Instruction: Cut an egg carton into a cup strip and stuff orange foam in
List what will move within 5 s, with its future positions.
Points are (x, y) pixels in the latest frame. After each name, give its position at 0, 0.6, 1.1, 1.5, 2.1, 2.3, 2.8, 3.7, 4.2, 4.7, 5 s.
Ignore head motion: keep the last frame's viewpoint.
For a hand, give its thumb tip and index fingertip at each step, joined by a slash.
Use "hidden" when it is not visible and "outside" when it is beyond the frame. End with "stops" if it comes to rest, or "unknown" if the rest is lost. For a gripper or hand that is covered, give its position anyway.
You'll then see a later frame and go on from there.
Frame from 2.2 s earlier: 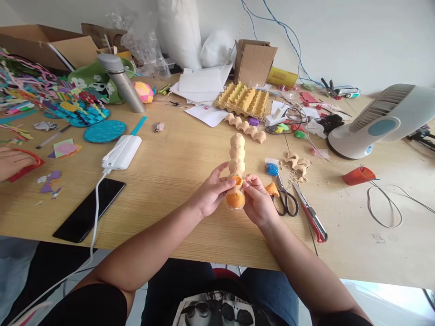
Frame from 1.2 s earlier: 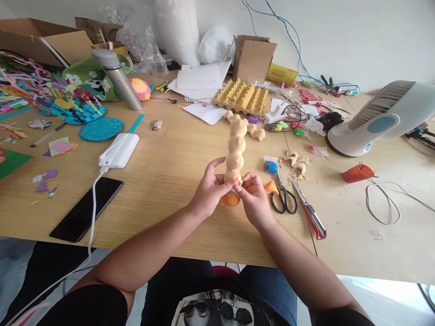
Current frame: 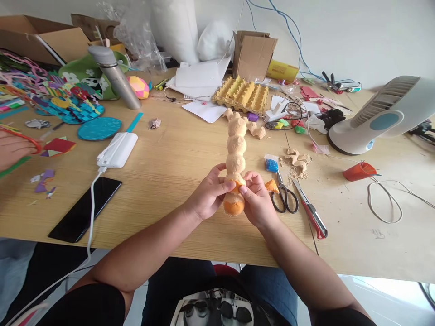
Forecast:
left hand: (236, 181)/(232, 166) (234, 181)/(232, 166) (235, 180)/(233, 165) (237, 183)/(232, 160) (239, 185)/(234, 163) (238, 183)/(232, 161) (238, 185)/(238, 163) (238, 183)/(241, 169) (233, 177)/(240, 167) (234, 180)/(237, 169) (235, 183)/(238, 170)
right hand: (241, 185)/(245, 180) (246, 185)/(243, 178) (251, 178)/(245, 177) (243, 184)/(243, 172) (238, 187)/(241, 173) (241, 185)/(240, 172) (245, 181)/(243, 172) (243, 186)/(244, 176) (250, 181)/(246, 174) (243, 185)/(241, 177) (241, 186)/(241, 179)

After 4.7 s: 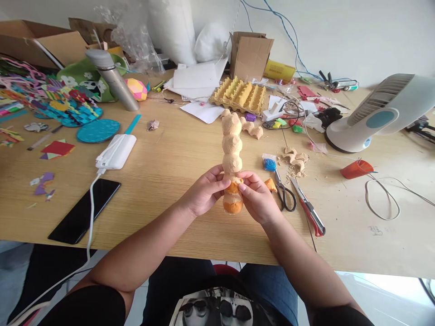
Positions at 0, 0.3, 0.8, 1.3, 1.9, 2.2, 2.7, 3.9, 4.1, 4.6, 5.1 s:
left hand: (231, 179)/(234, 169) (232, 182)/(235, 169) (233, 182)/(233, 166) (229, 175)/(233, 167) (230, 179)/(235, 171) (231, 180)/(236, 171) (232, 180)/(237, 172) (234, 183)/(238, 173) (233, 182)/(238, 173) (234, 186)/(237, 174) (237, 191)/(234, 172)
right hand: (239, 184)/(238, 176) (238, 185)/(238, 178) (244, 180)/(241, 175) (245, 180)/(241, 173) (245, 182)/(246, 178) stops

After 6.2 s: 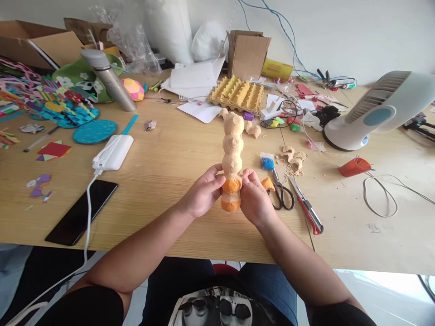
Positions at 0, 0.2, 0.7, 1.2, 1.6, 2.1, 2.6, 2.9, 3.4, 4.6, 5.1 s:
left hand: (226, 176)/(231, 167) (229, 179)/(231, 169) (233, 184)/(233, 171) (226, 175)/(232, 171) (227, 176)/(232, 172) (228, 178)/(233, 174) (226, 177)/(231, 174) (226, 176)/(231, 172) (225, 175)/(232, 172) stops
right hand: (244, 177)/(246, 178) (240, 180)/(245, 177) (233, 186)/(242, 181) (233, 187)/(242, 180) (231, 189)/(242, 180) (231, 186)/(241, 182) (234, 186)/(244, 183) (234, 186)/(244, 182) (235, 185)/(244, 181) (233, 189)/(244, 181) (237, 185)/(243, 180)

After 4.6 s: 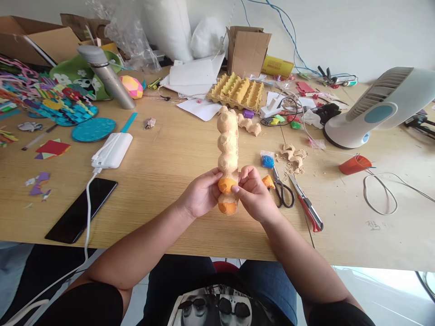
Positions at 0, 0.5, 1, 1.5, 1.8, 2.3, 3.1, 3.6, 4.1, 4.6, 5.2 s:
egg carton strip with orange foam: (228, 163) (228, 163) (230, 163) (226, 157) (225, 157) (226, 158) (221, 155) (224, 157) (227, 159) (220, 155) (220, 155)
left hand: (224, 171)/(230, 173) (223, 170)/(231, 170) (223, 169)/(231, 169) (220, 169)/(227, 164) (219, 168)/(226, 163) (219, 169)/(227, 163) (214, 164)/(221, 164) (217, 165)/(224, 163) (219, 168)/(227, 164) (213, 161)/(218, 163) (214, 162)/(220, 163)
right hand: (233, 186)/(243, 179) (237, 182)/(242, 177) (239, 178)/(245, 176) (239, 178)/(240, 180) (239, 182)/(234, 180) (239, 181)/(235, 182) (246, 178)/(244, 181) (239, 181)/(235, 181) (237, 182)/(234, 184) (244, 178)/(248, 179) (241, 174)/(249, 186)

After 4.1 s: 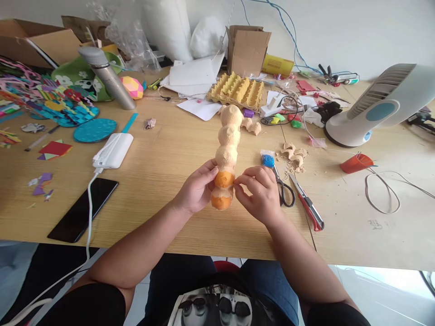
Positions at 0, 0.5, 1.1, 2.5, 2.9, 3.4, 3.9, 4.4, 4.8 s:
left hand: (219, 167)/(226, 163) (213, 160)/(218, 162) (213, 161)/(219, 162) (226, 175)/(235, 157) (228, 179)/(234, 160) (231, 182)/(233, 161) (225, 171)/(233, 160) (228, 175)/(235, 164) (229, 176)/(235, 165)
right hand: (237, 181)/(234, 183) (244, 177)/(247, 178) (241, 173)/(249, 186) (242, 173)/(231, 174) (242, 173)/(231, 175) (241, 174)/(229, 176) (243, 169)/(236, 177) (229, 188)/(241, 167) (230, 189)/(245, 175)

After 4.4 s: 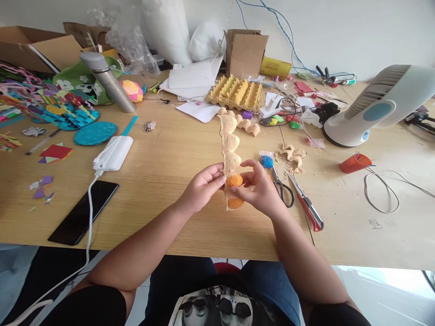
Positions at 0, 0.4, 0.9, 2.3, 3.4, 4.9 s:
right hand: (228, 189)/(240, 168) (229, 190)/(244, 177) (231, 191)/(248, 179) (242, 176)/(237, 180) (238, 178)/(235, 183) (238, 177)/(234, 182)

